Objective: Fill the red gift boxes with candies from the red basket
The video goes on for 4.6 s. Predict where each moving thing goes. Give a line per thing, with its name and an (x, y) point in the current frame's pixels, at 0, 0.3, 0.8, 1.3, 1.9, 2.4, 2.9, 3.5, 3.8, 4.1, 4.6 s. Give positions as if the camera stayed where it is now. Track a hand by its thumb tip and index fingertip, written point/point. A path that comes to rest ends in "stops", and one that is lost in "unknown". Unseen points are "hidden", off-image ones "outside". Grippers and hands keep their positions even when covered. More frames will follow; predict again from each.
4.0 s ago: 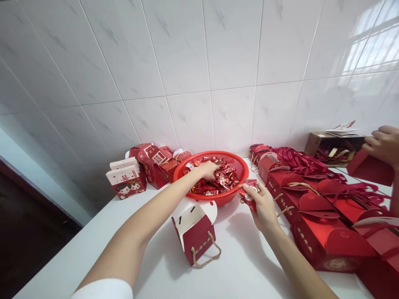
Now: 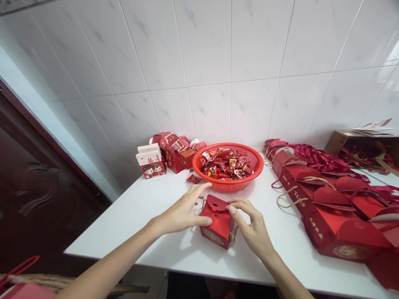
red gift box with rope handle: (218, 221) (219, 223) (219, 223) (245, 209) (301, 135) (328, 158) (311, 156) hidden hidden hidden hidden
left hand: (212, 221)/(213, 189) (216, 222)/(219, 206) (215, 221)/(215, 209) (257, 217)/(256, 176) (205, 215)/(214, 187) (206, 226)/(218, 201) (184, 174)/(186, 172) (180, 176)/(185, 174) (177, 151)/(176, 146) (174, 153)/(174, 151) (164, 150)/(163, 146)
right hand: (231, 208)/(225, 211) (236, 209)/(236, 209) (246, 206)/(248, 199) (239, 184)/(239, 189) (302, 101)/(308, 104) (316, 138)/(323, 140) (298, 138)/(310, 138) (214, 230)/(209, 221) (224, 213)/(222, 215) (227, 212)/(226, 216) (227, 210)/(228, 215)

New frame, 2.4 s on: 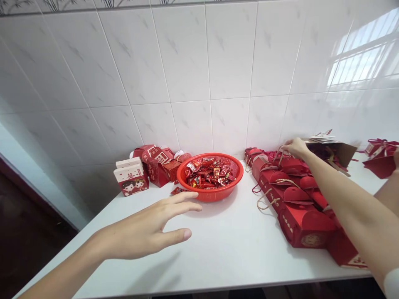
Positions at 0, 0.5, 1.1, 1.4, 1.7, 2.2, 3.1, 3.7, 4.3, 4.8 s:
red gift box with rope handle: (291, 163) (279, 162) hidden hidden hidden hidden hidden hidden hidden hidden
red floral gift box with gold characters: (157, 174) (157, 174) (157, 174) (157, 174) (157, 174) (157, 176) (179, 206) (194, 208) stops
left hand: (189, 235)/(201, 210) (167, 188)/(170, 185) (163, 190)/(169, 187) (161, 165)/(160, 159) (158, 166)/(158, 165) (146, 164)/(145, 160) (170, 184)/(174, 184) (193, 183)/(200, 180) (201, 168)/(194, 167) (218, 168)/(214, 168)
right hand: (281, 147)/(285, 148) (268, 147)/(276, 147) (197, 238)/(193, 230) (208, 222)/(206, 224) (211, 220)/(210, 224) (211, 218)/(212, 223) (213, 216)/(214, 222) (214, 213)/(214, 219) (216, 207)/(217, 214) (222, 173)/(223, 176)

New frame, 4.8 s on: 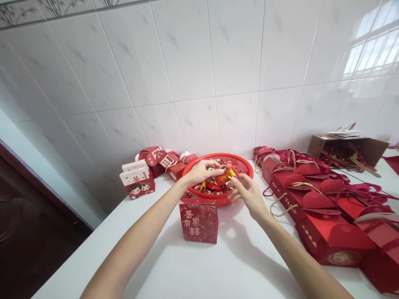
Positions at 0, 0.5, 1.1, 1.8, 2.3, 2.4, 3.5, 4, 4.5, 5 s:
bunch of red and gold candy packets: (231, 175) (231, 179) (237, 177) stops
left hand: (227, 172)/(222, 172) (223, 176)/(218, 174) (214, 173)/(216, 165) (203, 184)/(207, 184) (205, 188)/(206, 182) (204, 188)/(207, 180) (208, 175)/(211, 172) (208, 171)/(207, 164) (210, 181)/(213, 172) (213, 176)/(212, 170)
right hand: (231, 178)/(232, 180) (231, 178)/(232, 179) (240, 175)/(245, 179) (240, 177)/(245, 175) (240, 178)/(245, 176) (239, 178)/(245, 177) (239, 178)/(245, 178) (241, 176)/(245, 177) (241, 177)/(245, 179) (239, 178)/(240, 177)

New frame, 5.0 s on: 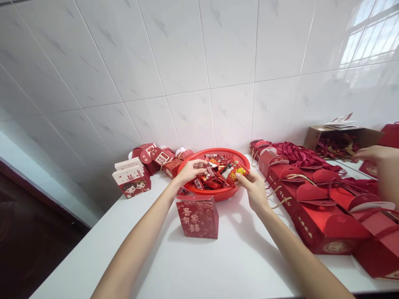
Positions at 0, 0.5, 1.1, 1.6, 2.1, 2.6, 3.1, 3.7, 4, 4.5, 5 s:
red floral gift box with gold characters: (198, 217) (198, 217) (198, 217) (198, 217) (198, 217) (198, 217) (198, 217) (198, 217) (198, 217) (198, 217) (207, 221)
bunch of red and gold candy packets: (234, 174) (241, 173) (238, 174) (242, 172) (245, 172) (246, 171) (250, 169) (244, 170) (240, 173) (242, 178) (236, 182)
left hand: (209, 171)/(208, 165) (219, 166)/(218, 160) (204, 180)/(208, 179) (205, 182)/(215, 173) (218, 180)/(224, 182) (225, 187)/(228, 185) (229, 185)/(234, 182) (226, 162)/(224, 169) (226, 168)/(228, 167) (204, 210)/(211, 207) (197, 195)/(202, 195)
right hand: (235, 173)/(235, 172) (242, 166)/(240, 164) (234, 174)/(238, 168) (240, 171)/(245, 166) (241, 170)/(248, 164) (241, 170)/(248, 166) (244, 168)/(251, 163) (240, 170)/(243, 166) (235, 174)/(236, 166) (236, 182)/(239, 179) (229, 186)/(232, 180)

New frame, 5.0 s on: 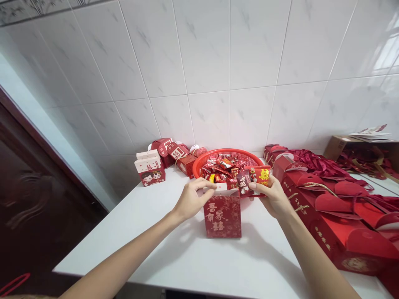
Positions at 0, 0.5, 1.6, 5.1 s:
red floral gift box with gold characters: (223, 213) (225, 216) (226, 216) (315, 162)
red and white gift box with cartoon couple: (151, 170) (151, 170) (151, 170) (157, 177)
bunch of red and gold candy packets: (254, 180) (239, 179) hidden hidden
left hand: (213, 189)/(217, 190) (219, 204)/(220, 187) (220, 206)/(221, 187) (149, 168)/(153, 166)
right hand: (248, 183)/(250, 178) (233, 183)/(232, 174) (227, 198)/(225, 203) (245, 189)/(245, 193)

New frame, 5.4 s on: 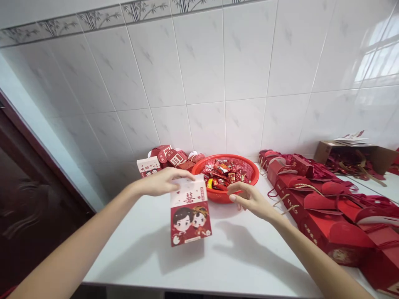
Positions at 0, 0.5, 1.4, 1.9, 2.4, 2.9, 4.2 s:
red and white gift box with cartoon couple: (190, 213) (217, 211) (227, 204) stops
small red and gold wrapped candies: hidden hidden hidden hidden (251, 175) (266, 176) (264, 178)
left hand: (180, 185)/(194, 180) (216, 191)/(222, 193) (234, 182)/(234, 182) (230, 180)/(230, 177) (244, 180)/(244, 177) (227, 186)/(233, 181) (247, 186)/(249, 187)
right hand: (229, 196)/(227, 193) (224, 208)/(225, 204) (249, 180)/(249, 181) (250, 181)/(249, 184) (251, 177)/(252, 181) (268, 175)/(272, 179) (262, 176)/(264, 179)

